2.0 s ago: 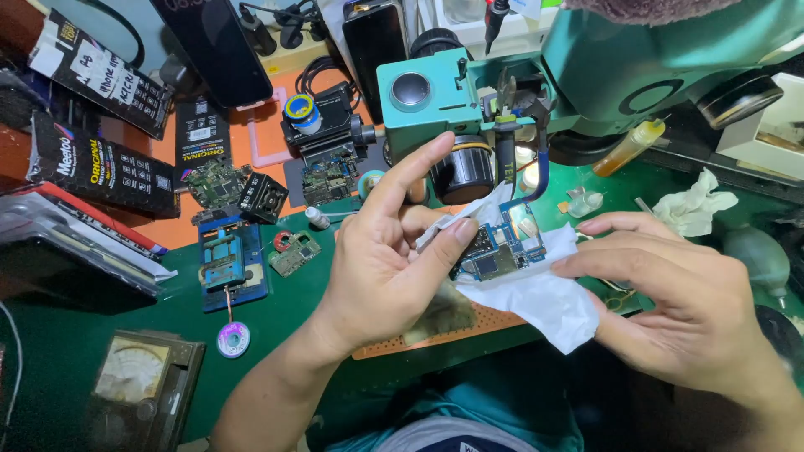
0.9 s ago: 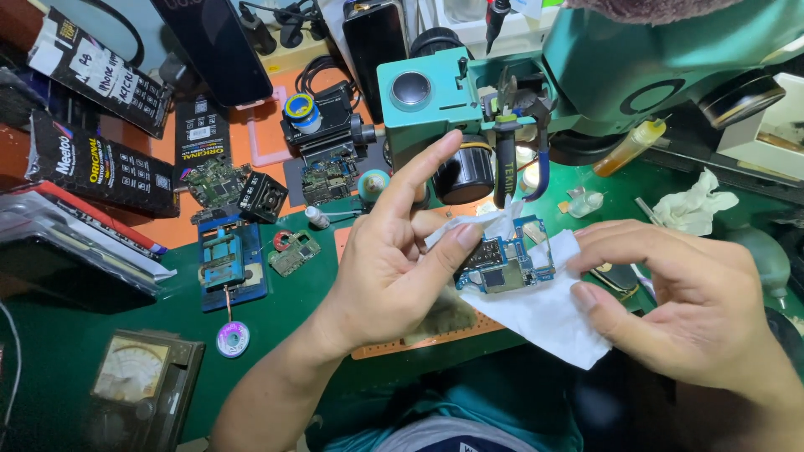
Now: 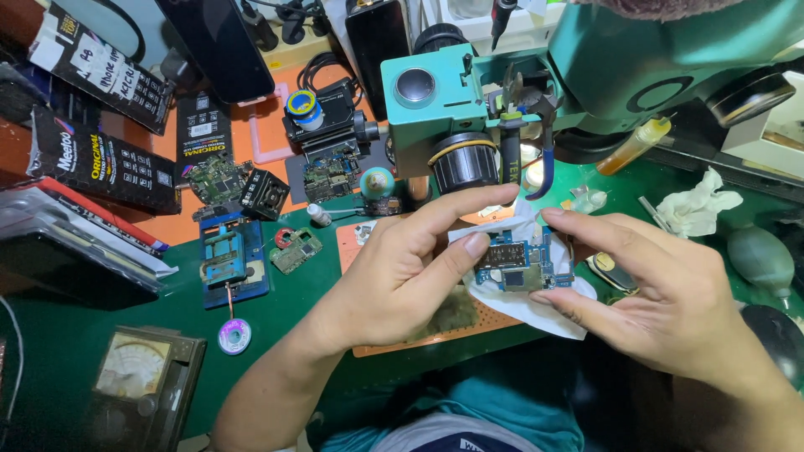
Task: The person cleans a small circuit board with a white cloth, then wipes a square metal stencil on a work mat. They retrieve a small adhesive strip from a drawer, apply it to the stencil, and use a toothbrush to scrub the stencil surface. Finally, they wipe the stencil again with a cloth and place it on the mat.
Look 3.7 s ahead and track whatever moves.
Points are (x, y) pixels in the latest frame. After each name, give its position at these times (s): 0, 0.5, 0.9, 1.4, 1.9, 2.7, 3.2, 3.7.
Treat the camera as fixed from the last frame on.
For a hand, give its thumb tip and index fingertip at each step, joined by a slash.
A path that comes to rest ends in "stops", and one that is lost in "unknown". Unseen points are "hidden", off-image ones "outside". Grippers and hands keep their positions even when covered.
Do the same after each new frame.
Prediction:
small blue circuit board: (521, 265) (552, 255) (547, 250) (541, 248) (543, 247) (525, 291) (379, 413) (290, 395)
white cleaning cloth: (528, 305) (519, 310) (497, 315) (491, 316) (489, 313) (483, 372) outside (200, 451)
left hand: (481, 240)/(511, 192) (501, 274)/(521, 240) (494, 262)/(499, 261) (494, 264)/(493, 267) (496, 265)/(494, 268) (506, 297)/(514, 216) (391, 431)/(370, 320) (290, 406)/(249, 351)
right hand: (539, 301)/(551, 213) (571, 273)/(566, 262) (565, 324)/(587, 201) (550, 295)/(582, 218) (550, 288)/(585, 220) (542, 310)/(570, 250) (433, 418)/(411, 357) (340, 387)/(328, 342)

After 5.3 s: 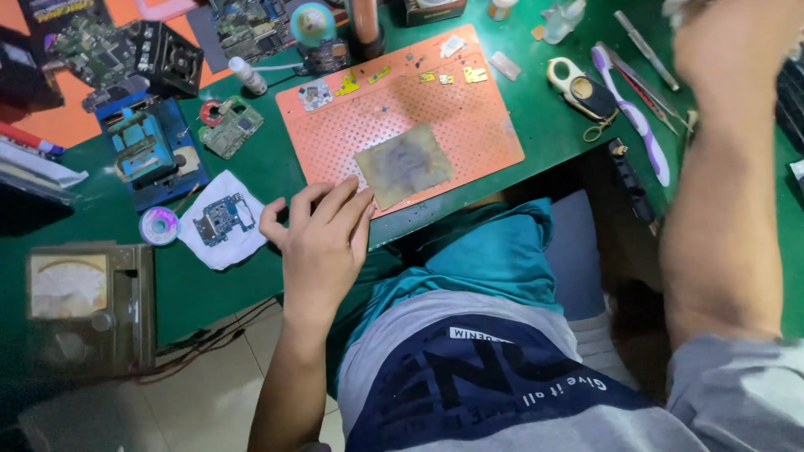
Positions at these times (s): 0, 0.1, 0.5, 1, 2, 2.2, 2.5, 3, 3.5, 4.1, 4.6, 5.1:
crumpled white tissue: (676, 10) (628, 41) (404, 186) (485, 169) (365, 166) (435, 138) (390, 170) (353, 186) (434, 148) (348, 200) (480, 190) (423, 147)
stained square plate: (403, 166) (403, 166) (403, 166) (405, 164) (324, 160) (303, 170) (309, 170) (313, 173) (335, 169) (341, 163) (404, 169) (403, 177)
left hand: (368, 205)/(371, 194) (369, 200)/(369, 188) (373, 194)/(369, 172) (364, 166)/(364, 158) (270, 188)/(275, 182) (250, 196)/(254, 188) (252, 194)/(258, 187) (262, 194)/(267, 188) (284, 191)/(290, 186) (290, 183)/(296, 178) (375, 203)/(380, 206) (376, 214)/(379, 213)

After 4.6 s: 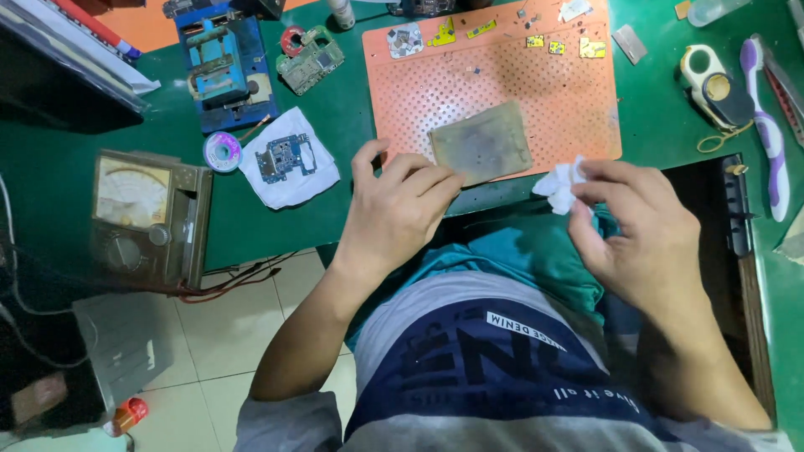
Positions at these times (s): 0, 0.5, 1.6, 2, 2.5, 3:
crumpled white tissue: (560, 185) (507, 124) (623, 170) (609, 165) (604, 157) (612, 155)
left hand: (452, 178)/(457, 182) (450, 189)/(452, 189) (453, 118)/(453, 126) (451, 75)/(449, 73) (453, 54)/(459, 71) (469, 76)/(479, 95)
right hand: (572, 198)/(568, 193) (517, 122)/(501, 123) (637, 179)/(635, 171) (624, 170)/(624, 165) (620, 163)/(620, 158) (630, 169)/(627, 160)

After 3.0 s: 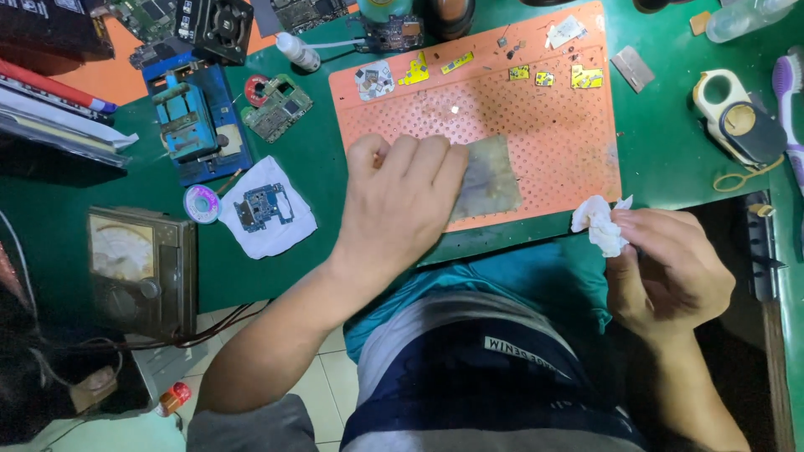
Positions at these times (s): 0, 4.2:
crumpled white tissue: (601, 223) outside
left hand: (426, 154)/(444, 167) (496, 181)/(483, 175)
right hand: (620, 244)/(619, 229) outside

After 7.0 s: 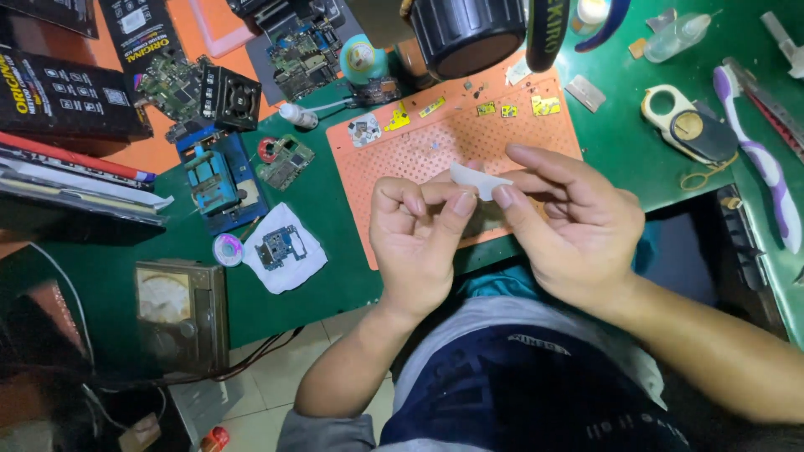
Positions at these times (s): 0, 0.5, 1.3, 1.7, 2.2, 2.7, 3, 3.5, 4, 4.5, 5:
white adhesive strip: (481, 181) (489, 209) (478, 216) (484, 221) (487, 225) (456, 238) (454, 240) (553, 155) (508, 213) stops
left hand: (465, 201)/(421, 212) (470, 215)/(428, 226) (469, 220)/(440, 198) (465, 226)/(432, 208) (469, 244)/(427, 226) (434, 255)/(406, 231) (431, 261)/(402, 235) (428, 282)/(434, 280) (415, 282)/(422, 281) (424, 319)/(438, 314) (430, 320)/(421, 296)
right hand: (504, 194)/(520, 154) (501, 216)/(515, 179) (499, 221)/(501, 182) (508, 227)/(498, 182) (492, 232)/(504, 191) (473, 244)/(471, 194) (483, 240)/(483, 205) (594, 176)/(573, 167) (529, 209)/(531, 181) (527, 205)/(529, 172) (528, 209)/(530, 174)

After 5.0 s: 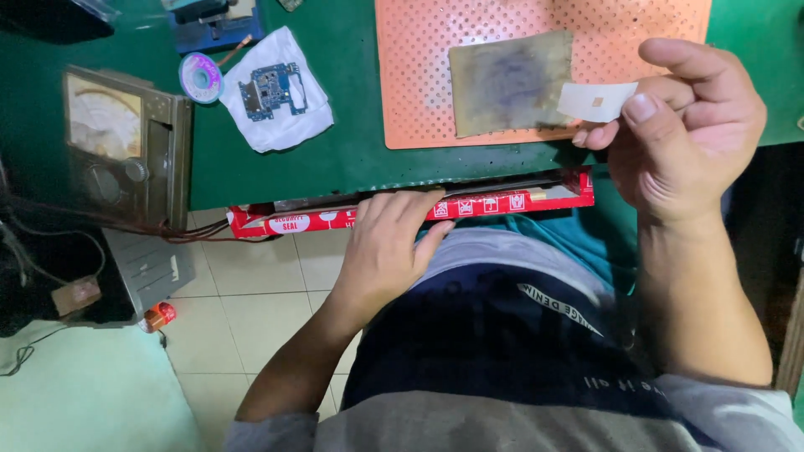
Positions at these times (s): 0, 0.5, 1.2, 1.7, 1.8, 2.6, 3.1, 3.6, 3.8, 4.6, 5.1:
drawer with red fragile tape: (412, 208) (410, 226) (408, 226) (408, 226) (408, 226) (408, 226) (408, 226) (408, 226) (408, 226) (408, 226) (401, 201)
thin metal stencil: hidden hidden hidden hidden hidden hidden hidden hidden hidden (516, 318) (508, 244)
left hand: (446, 224)/(441, 194) (451, 219)/(441, 213) (444, 216)/(444, 196) (428, 211)/(445, 190) (426, 207)/(446, 190) (440, 194)/(446, 197) (456, 227)/(453, 211) (461, 227)/(474, 183) (465, 228)/(478, 182) (466, 303)/(471, 295) (476, 244)/(481, 244)
right hand: (633, 96)/(650, 48) (630, 97)/(649, 50) (624, 101)/(644, 55) (626, 104)/(645, 56) (626, 104)/(644, 55) (624, 104)/(643, 57) (625, 106)/(643, 60) stops

